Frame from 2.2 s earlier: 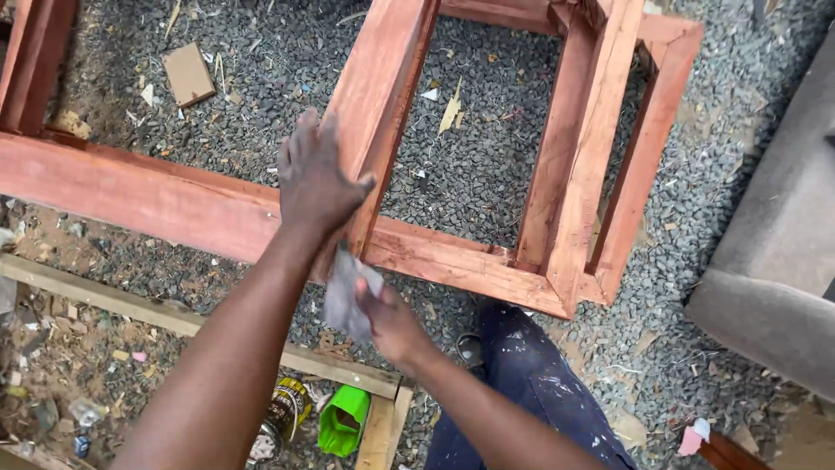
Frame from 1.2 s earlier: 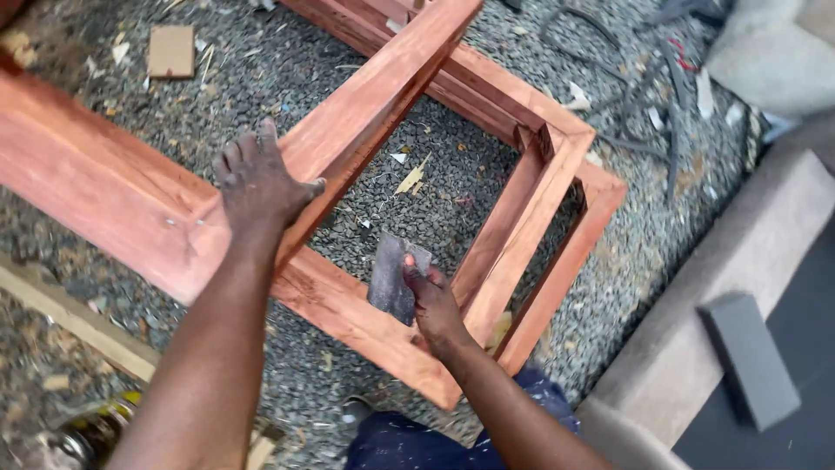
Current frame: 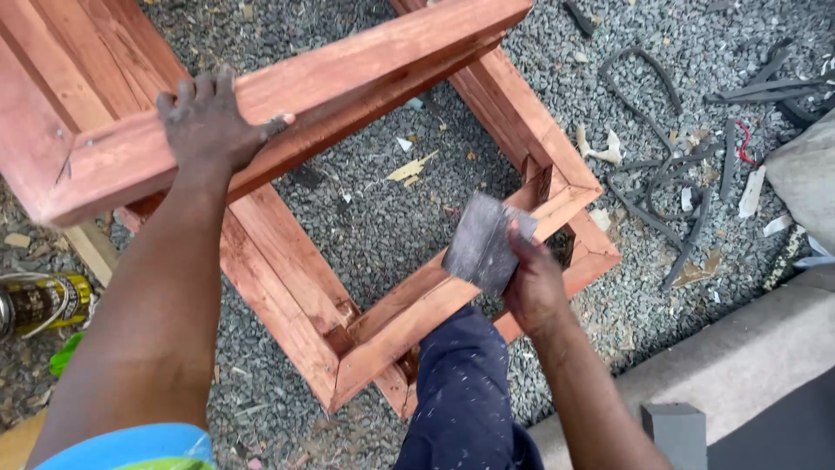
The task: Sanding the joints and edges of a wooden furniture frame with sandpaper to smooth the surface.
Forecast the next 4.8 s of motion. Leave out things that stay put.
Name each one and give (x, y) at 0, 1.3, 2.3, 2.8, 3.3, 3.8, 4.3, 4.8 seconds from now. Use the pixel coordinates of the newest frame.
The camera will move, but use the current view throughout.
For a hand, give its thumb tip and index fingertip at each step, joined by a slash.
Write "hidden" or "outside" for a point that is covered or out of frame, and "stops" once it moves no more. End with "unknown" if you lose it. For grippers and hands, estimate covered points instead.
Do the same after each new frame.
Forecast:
folded gray sandpaper: (487, 243) (394, 89) (467, 30) (455, 44) (401, 71) (392, 69) (400, 83) (428, 56)
left hand: (295, 118)/(228, 74) (407, 20)/(381, 43) (413, 12)/(378, 43) (413, 17)/(385, 41) (415, 8)/(381, 38) (417, 7)/(379, 39) (415, 11)/(379, 40) (419, 12)/(397, 6)
right hand: (509, 224)/(491, 215) (403, 74)/(382, 94) (469, 7)/(470, 38) (459, 18)/(445, 54) (417, 48)/(417, 70) (392, 51)/(395, 65) (401, 60)/(393, 81) (429, 42)/(408, 59)

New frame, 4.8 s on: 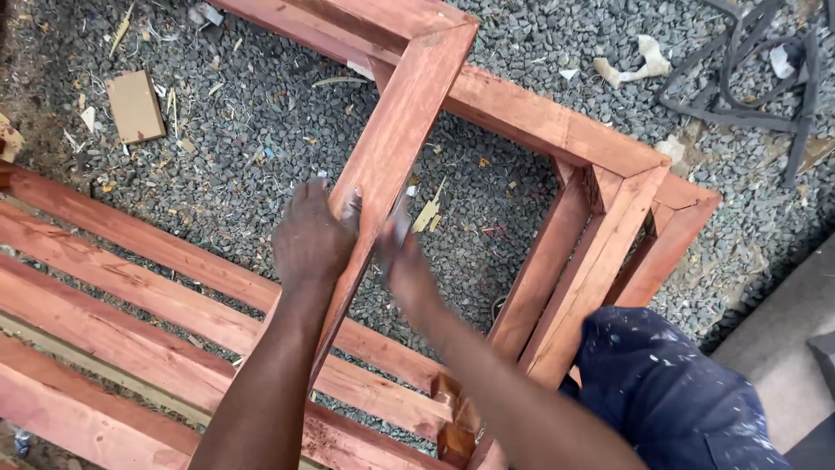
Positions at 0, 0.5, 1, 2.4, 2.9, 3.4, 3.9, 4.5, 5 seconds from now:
folded gray sandpaper: (395, 231) (384, 277) (388, 245) (384, 261) (388, 242) (418, 178) (448, 109) (382, 253) (370, 273)
left hand: (355, 193)/(327, 187) (385, 112)/(359, 110) (391, 115)/(362, 130) (393, 114)/(368, 146) (391, 113)/(365, 150) (393, 115)/(365, 146) (400, 121)/(365, 145) stops
right hand: (388, 225)/(374, 240) (375, 269)/(381, 244) (382, 247)/(392, 223) (383, 235)/(387, 253) (378, 237)/(393, 219) (408, 162)/(395, 181) (440, 95)/(453, 91) (364, 302)/(374, 243) (365, 273)/(373, 245)

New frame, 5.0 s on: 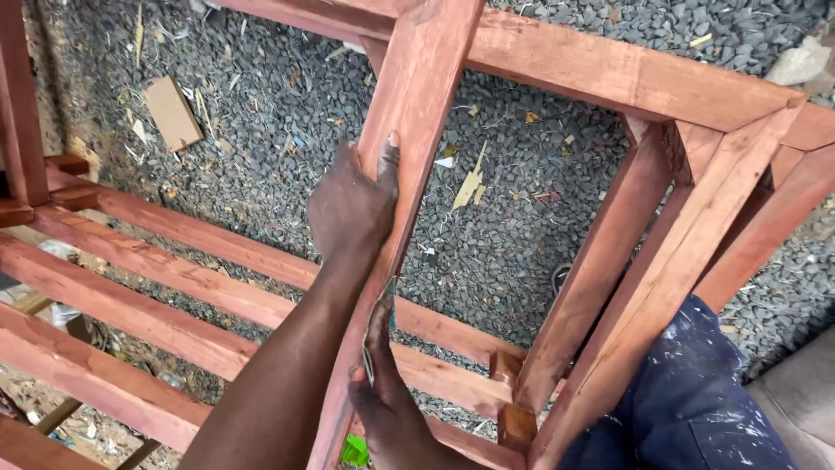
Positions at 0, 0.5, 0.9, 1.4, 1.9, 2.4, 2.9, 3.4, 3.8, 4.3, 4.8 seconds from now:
folded gray sandpaper: (370, 350) (393, 305) (412, 260) (442, 157) (490, 4) (498, 3) (487, 39) (475, 59) (500, 10) (498, 18) (474, 87)
left hand: (393, 138)/(361, 163) (397, 143)/(361, 168) (398, 139)/(356, 126) (395, 120)/(371, 78) (421, 83)/(405, 37) (446, 14)/(345, 1) (443, 2)/(348, 1) outside outside outside (445, 3)/outside
right hand: (358, 366)/(378, 300) (378, 302)/(403, 252) (383, 268)/(419, 213) (431, 142)/(446, 108) outside outside/(478, 8) (483, 30)/(454, 54) outside/(461, 7) outside/(476, 25) (490, 3)/(476, 50) (480, 77)/(448, 113)

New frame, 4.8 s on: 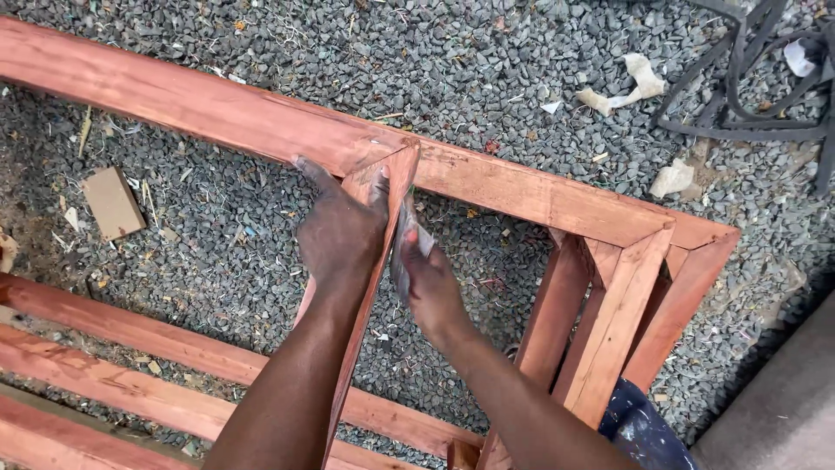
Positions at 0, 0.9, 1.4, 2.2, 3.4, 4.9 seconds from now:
folded gray sandpaper: (410, 242) (436, 148) (424, 164) (411, 212) (371, 366) (390, 112)
left hand: (382, 177)/(300, 164) (385, 171)/(303, 161) (381, 163)/(304, 149) (368, 156)/(296, 144) (370, 154)/(302, 148) (373, 155)/(306, 146)
right hand: (413, 238)/(388, 258) (414, 141)/(405, 171) (375, 279)/(373, 275) (404, 212)/(408, 191) (374, 348)/(366, 366) (400, 117)/(401, 137)

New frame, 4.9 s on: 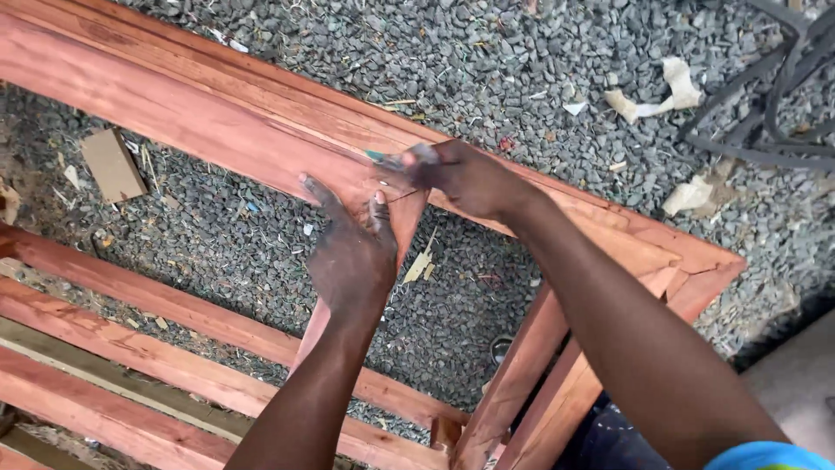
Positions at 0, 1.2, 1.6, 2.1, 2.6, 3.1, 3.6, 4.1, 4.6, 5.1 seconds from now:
folded gray sandpaper: (402, 161) (445, 127) (444, 209) (435, 218) (437, 220) (436, 220) (421, 223) (448, 203) (426, 224) (439, 197)
left hand: (381, 200)/(312, 183) (353, 207)/(296, 182) (355, 204)/(295, 179) (357, 202)/(299, 179) stops
right hand: (412, 169)/(411, 186) (432, 146)/(444, 130) (430, 180)/(438, 182) (400, 188)/(418, 191) (423, 209)/(424, 215) (422, 195)/(427, 157) (403, 220)/(407, 204) (446, 174)/(465, 173) (404, 205)/(414, 212) (420, 178)/(434, 175)

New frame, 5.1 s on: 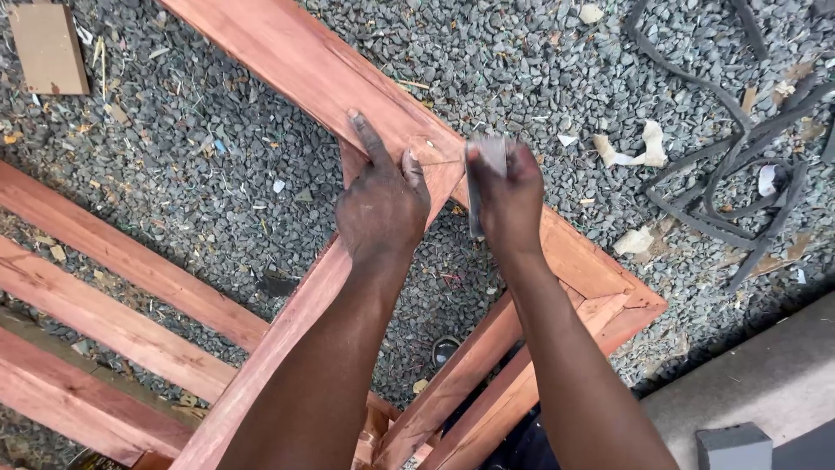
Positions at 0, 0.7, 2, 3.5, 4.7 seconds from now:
folded gray sandpaper: (483, 176) (473, 196) (498, 166) (457, 187) (478, 150)
right hand: (470, 153)/(484, 154) (453, 171)/(469, 179) (474, 165)/(496, 154) (437, 190)/(482, 148) (455, 183)/(467, 162)

